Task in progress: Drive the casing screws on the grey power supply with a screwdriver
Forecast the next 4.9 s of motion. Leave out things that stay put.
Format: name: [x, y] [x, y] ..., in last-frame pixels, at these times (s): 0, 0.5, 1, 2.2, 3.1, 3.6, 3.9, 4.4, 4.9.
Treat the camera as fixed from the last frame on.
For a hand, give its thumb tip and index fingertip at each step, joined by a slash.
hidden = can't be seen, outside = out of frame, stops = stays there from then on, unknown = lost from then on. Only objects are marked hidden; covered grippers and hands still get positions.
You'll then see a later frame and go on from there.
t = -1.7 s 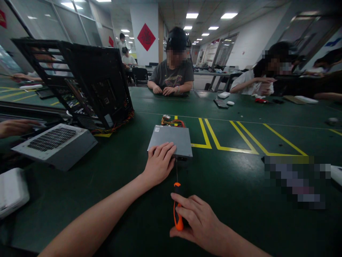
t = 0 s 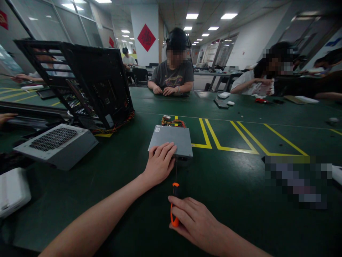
orange and black screwdriver: [175, 194] [177, 194] [176, 194] [177, 206] [173, 226] [172, 227] [175, 227] [173, 227] [178, 224]
left hand: [173, 159]/[177, 148] [173, 159]/[177, 148] [173, 160]/[177, 148] [173, 166]/[176, 155] [169, 176]/[173, 165] stops
right hand: [174, 226]/[170, 212] [174, 228]/[173, 214] [173, 225]/[170, 212] [169, 235]/[173, 218] outside/[164, 242] outside/[165, 244] outside/[171, 247] outside/[168, 243] outside/[172, 239]

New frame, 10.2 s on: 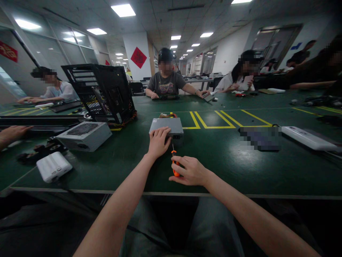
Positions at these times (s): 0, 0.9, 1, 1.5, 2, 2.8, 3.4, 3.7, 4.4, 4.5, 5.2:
right hand: [173, 179]/[171, 168] [173, 176]/[172, 166] [172, 177]/[172, 166] [172, 178]/[172, 166] [172, 178]/[173, 166] [174, 174]/[170, 165] [173, 177]/[169, 166] [173, 178]/[172, 165] [174, 176]/[170, 164] [174, 175]/[168, 166] [175, 171]/[171, 165]

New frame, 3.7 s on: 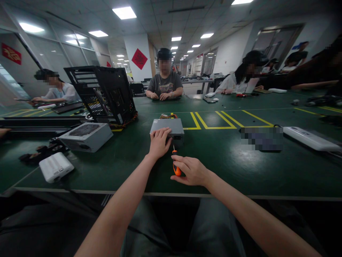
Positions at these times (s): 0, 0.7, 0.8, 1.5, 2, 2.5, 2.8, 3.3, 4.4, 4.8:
orange and black screwdriver: [175, 156] [175, 155] [174, 156] [176, 155] [178, 153] [178, 152] [179, 151] [179, 152] stops
right hand: [174, 178]/[173, 165] [175, 176]/[170, 165] [175, 175]/[169, 166] [176, 172]/[172, 165] [178, 167]/[175, 160] [180, 164]/[176, 161] [182, 161]/[176, 160] [181, 162]/[174, 160] stops

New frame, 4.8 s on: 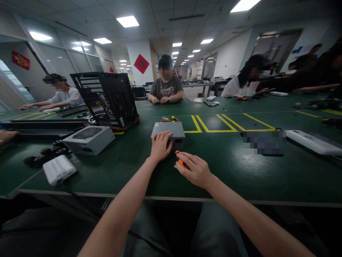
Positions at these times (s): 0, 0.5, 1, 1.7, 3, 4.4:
right hand: [181, 168]/[175, 166] [179, 171]/[174, 167] [180, 170]/[174, 167] [180, 166]/[181, 160] [173, 167]/[172, 163] [177, 162]/[180, 160]

